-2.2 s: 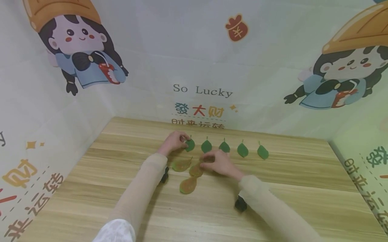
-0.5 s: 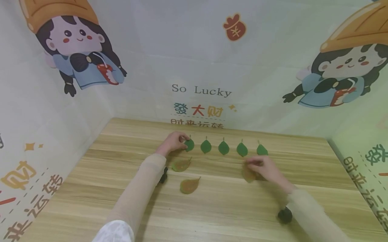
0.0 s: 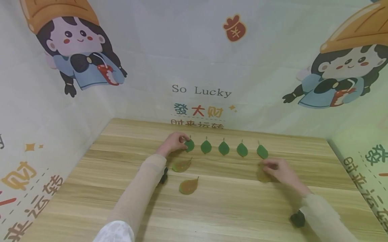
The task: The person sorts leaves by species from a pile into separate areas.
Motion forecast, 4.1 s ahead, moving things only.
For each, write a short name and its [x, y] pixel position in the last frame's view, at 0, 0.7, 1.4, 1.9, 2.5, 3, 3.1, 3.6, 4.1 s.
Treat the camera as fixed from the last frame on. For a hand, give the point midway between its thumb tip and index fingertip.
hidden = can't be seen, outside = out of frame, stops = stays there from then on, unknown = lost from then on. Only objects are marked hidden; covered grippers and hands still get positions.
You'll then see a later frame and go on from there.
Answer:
left hand: [184, 142] [184, 142] [184, 142] [184, 142] [184, 141] [184, 150] [184, 156] [185, 178] [191, 180]
right hand: [252, 163] [257, 161] [260, 173] stops

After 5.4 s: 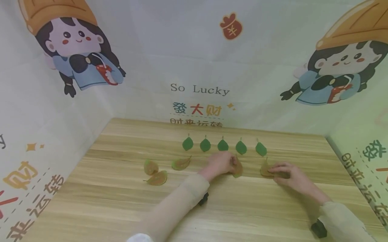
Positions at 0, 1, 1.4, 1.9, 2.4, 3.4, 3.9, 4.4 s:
orange-brown leaf: [237, 169] [244, 167] stops
brown leaf with green edge: [181, 163] [181, 163] [181, 163] [181, 163] [181, 163] [182, 163] [183, 165] [200, 171]
left hand: [228, 165] [234, 163] [234, 163] [235, 165] [232, 161] [183, 155] [181, 161] [195, 165]
right hand: [261, 171] [260, 169] [249, 168] [241, 168] stops

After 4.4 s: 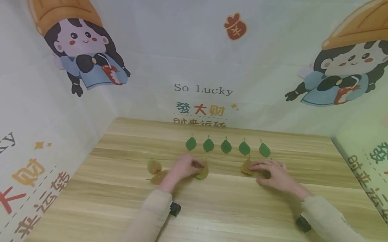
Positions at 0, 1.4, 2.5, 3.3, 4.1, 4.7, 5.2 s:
brown leaf with green edge: [202, 171] [226, 166] stops
orange-brown leaf with thin green rim: [159, 177] [159, 177] [159, 177] [159, 177] [162, 179] [170, 178] [170, 176]
left hand: [198, 165] [220, 162] [220, 162] [197, 157] [160, 173] [169, 171] [165, 173]
right hand: [244, 170] [245, 171] [226, 168] stops

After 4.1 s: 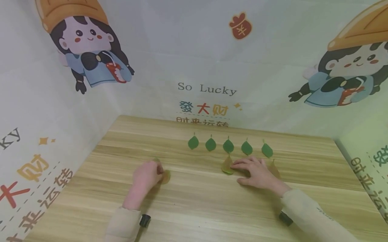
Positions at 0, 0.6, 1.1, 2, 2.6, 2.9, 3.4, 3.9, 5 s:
orange-brown leaf with thin green rim: [164, 177] [172, 176] [173, 175] [197, 166] [208, 164] stops
left hand: [162, 171] [171, 169] [167, 172] [193, 162] [202, 161] [202, 161] [202, 161] [201, 157] [164, 153]
right hand: [227, 169] [227, 169] [226, 169] [226, 169] [226, 169] [226, 169] [210, 166] stops

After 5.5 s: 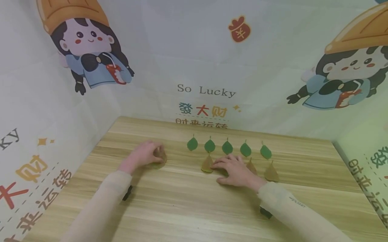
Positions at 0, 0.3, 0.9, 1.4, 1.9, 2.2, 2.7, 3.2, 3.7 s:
brown leaf with green tip: [160, 158] [159, 160] [167, 161] [183, 161] [188, 162] stops
left hand: [161, 155] [160, 157] [167, 159] [178, 158] [183, 159] stops

